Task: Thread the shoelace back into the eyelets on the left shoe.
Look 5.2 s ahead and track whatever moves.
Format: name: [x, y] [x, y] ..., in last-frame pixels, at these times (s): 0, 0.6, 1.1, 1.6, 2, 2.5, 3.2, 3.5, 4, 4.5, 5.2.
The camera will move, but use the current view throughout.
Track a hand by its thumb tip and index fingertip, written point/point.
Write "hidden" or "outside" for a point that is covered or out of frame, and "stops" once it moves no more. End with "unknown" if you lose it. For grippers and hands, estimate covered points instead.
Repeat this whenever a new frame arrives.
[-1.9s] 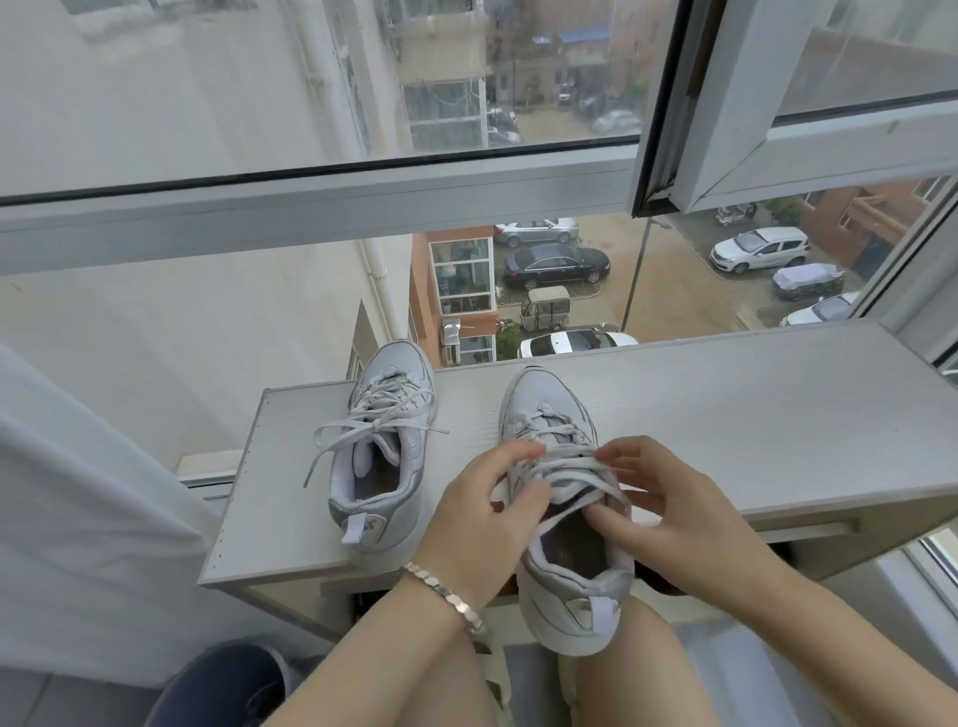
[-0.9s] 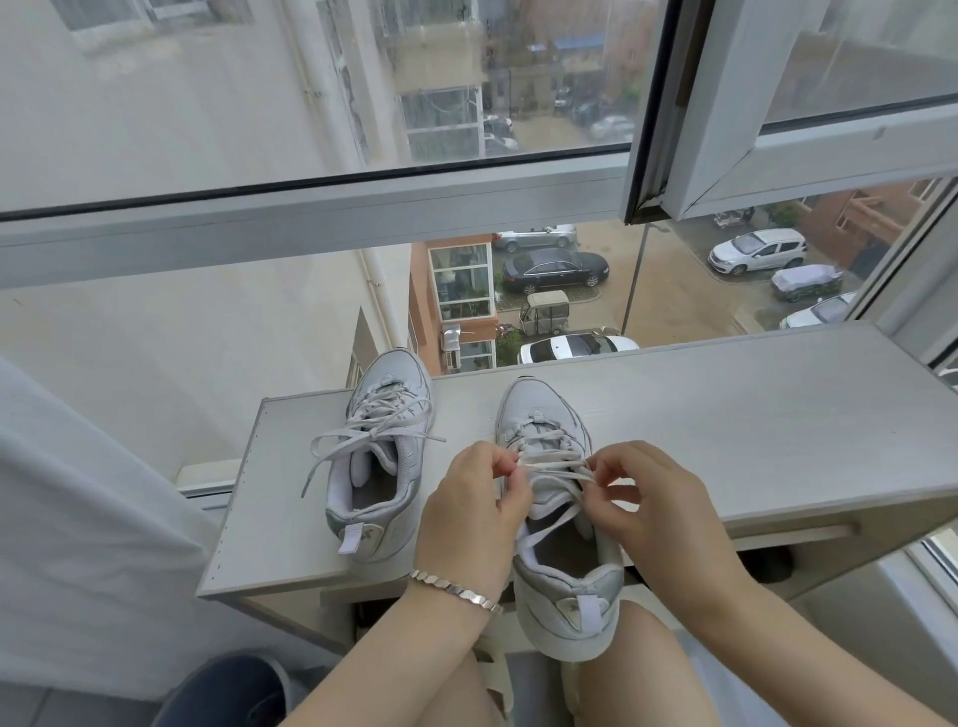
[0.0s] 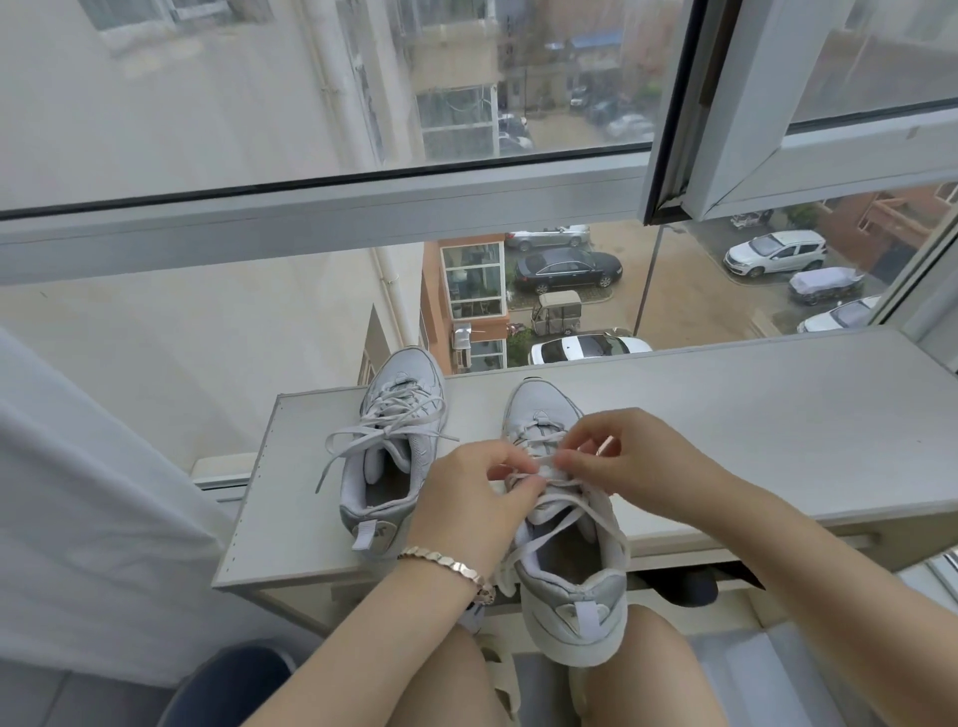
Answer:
white sneaker: [563, 520] [563, 521] [559, 529] [570, 517] [569, 518] [566, 518] [561, 519] [571, 518] [576, 518] [581, 506] [561, 499]
white shoelace: [551, 474] [544, 470] [538, 461] [568, 466] [562, 466] [563, 473] [554, 478] [571, 479] [579, 477] [574, 469] [552, 445]
left hand: [547, 473]/[548, 473] [547, 495]/[538, 492] [544, 488]/[531, 492] [553, 455]/[556, 459] [556, 473]/[555, 454] [548, 488]/[533, 462] [539, 490]/[536, 473] [535, 492]/[560, 468] [572, 503]/[568, 503] [591, 544]/[577, 531] [554, 472]/[549, 485]
right hand: [543, 456]/[554, 464] [532, 456]/[551, 469] [534, 474]/[545, 490] [581, 499]/[598, 489] [577, 471]/[590, 482] [581, 495]/[601, 477] [564, 541]/[576, 552] [602, 517]/[616, 499] [593, 500]/[617, 512] [592, 500]/[612, 514] [559, 484]/[558, 463]

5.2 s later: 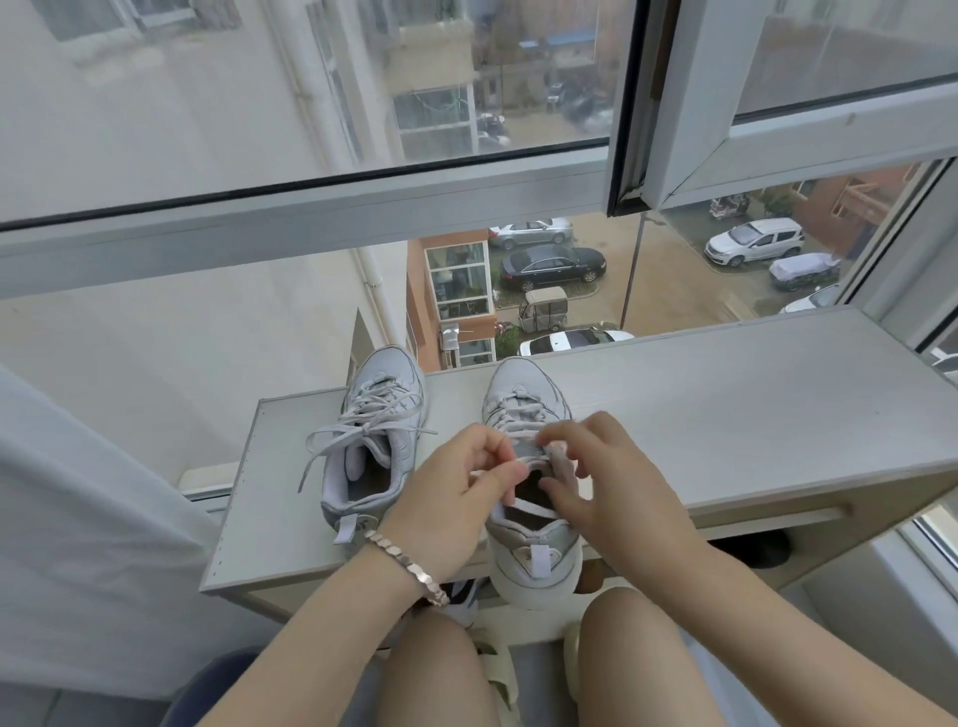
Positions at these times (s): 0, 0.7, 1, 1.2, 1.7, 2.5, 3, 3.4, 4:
white shoelace: [524, 432] [543, 437] [539, 439] [524, 426] [517, 414] [527, 418] [525, 404] [527, 435] [527, 440]
left hand: [526, 458]/[521, 469] [531, 457]/[529, 422] [514, 430]/[507, 454] [481, 344]/[481, 381] [490, 304]/[477, 297] [502, 371]/[526, 395] [436, 342]/[451, 366] [477, 402]/[468, 406] [509, 445]/[498, 439]
right hand: [533, 469]/[532, 449] [603, 312]/[588, 340] [600, 356]/[581, 383] [581, 337]/[577, 381] [504, 349]/[482, 376] [547, 434]/[540, 451] [628, 316]/[623, 365] [608, 406]/[600, 417] [557, 458]/[574, 469]

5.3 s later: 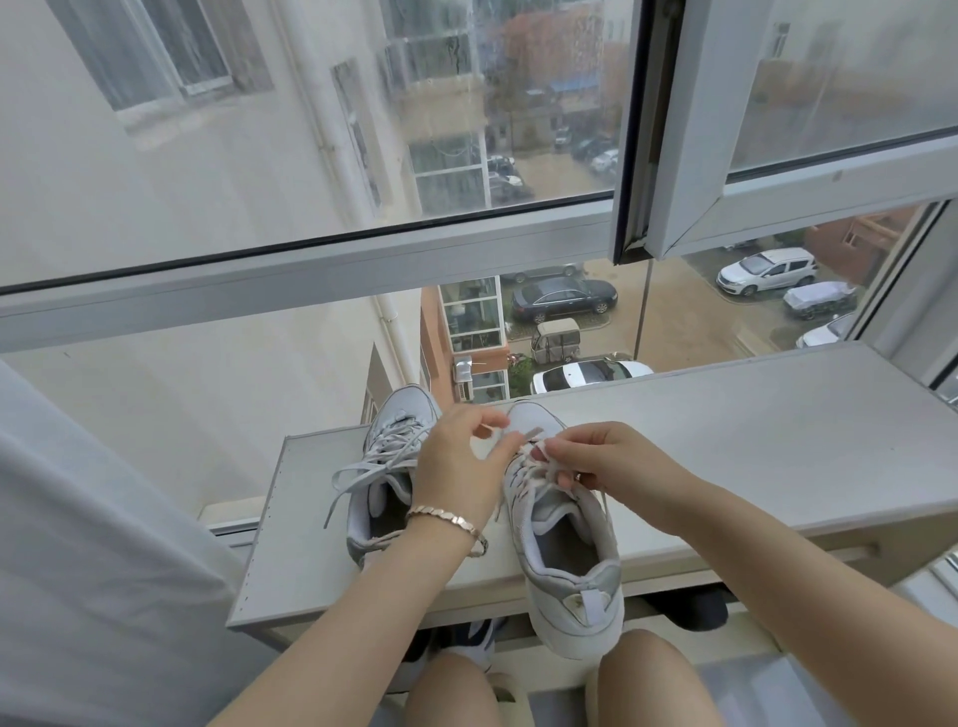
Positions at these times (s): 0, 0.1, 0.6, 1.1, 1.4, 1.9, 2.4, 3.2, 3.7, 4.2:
white sneaker: [560, 528] [560, 528] [560, 528] [560, 528] [560, 528] [560, 528] [560, 528] [560, 528] [577, 536] [575, 543]
white shoelace: [534, 466] [540, 464] [544, 464] [546, 458] [546, 458] [548, 464] [551, 464] [557, 483] [573, 480] [548, 482]
left hand: [523, 428]/[515, 422] [539, 447]/[545, 435] [564, 471]/[546, 471] [555, 457]/[541, 465] [551, 452]/[539, 462] [570, 472]/[548, 476] [554, 471]/[548, 471] [507, 476]/[509, 488] [570, 469]/[567, 473] [591, 509]/[582, 478]
right hand: [538, 444]/[536, 473] [542, 441]/[534, 469] [555, 449]/[533, 449] [545, 473]/[542, 463] [562, 485]/[542, 471] [571, 469]/[555, 469] [569, 479]/[552, 472] [603, 458]/[595, 441] [556, 533]/[574, 518] [587, 497]/[551, 506]

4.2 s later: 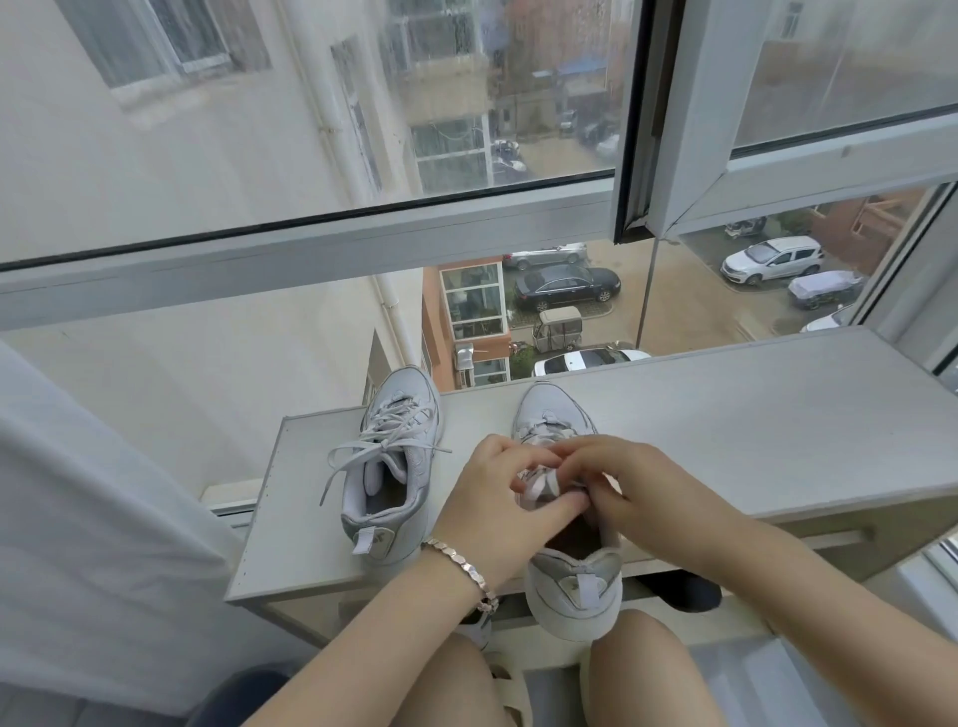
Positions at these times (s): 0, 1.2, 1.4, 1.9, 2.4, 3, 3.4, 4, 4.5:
white sneaker: [566, 517] [560, 512] [551, 497] [540, 464] [548, 452] outside outside [833, 565] hidden
white sneaker: [392, 463] [392, 463] [385, 465] [455, 478] [463, 475] outside outside [780, 547] [787, 550]
left hand: [585, 488]/[577, 457] [473, 435]/[483, 424] [444, 496]/[415, 488] [520, 547]/[501, 515] [505, 549]/[503, 516] [811, 643]/[830, 639] [731, 671]/[743, 675] [698, 625]/[709, 626] [725, 593]/[720, 559]
right hand: [582, 477]/[546, 485] [550, 479]/[567, 493] [508, 550]/[565, 547] [517, 489]/[538, 491] [494, 475]/[537, 478] outside outside [784, 507]/[802, 485] [796, 501]/[799, 517]

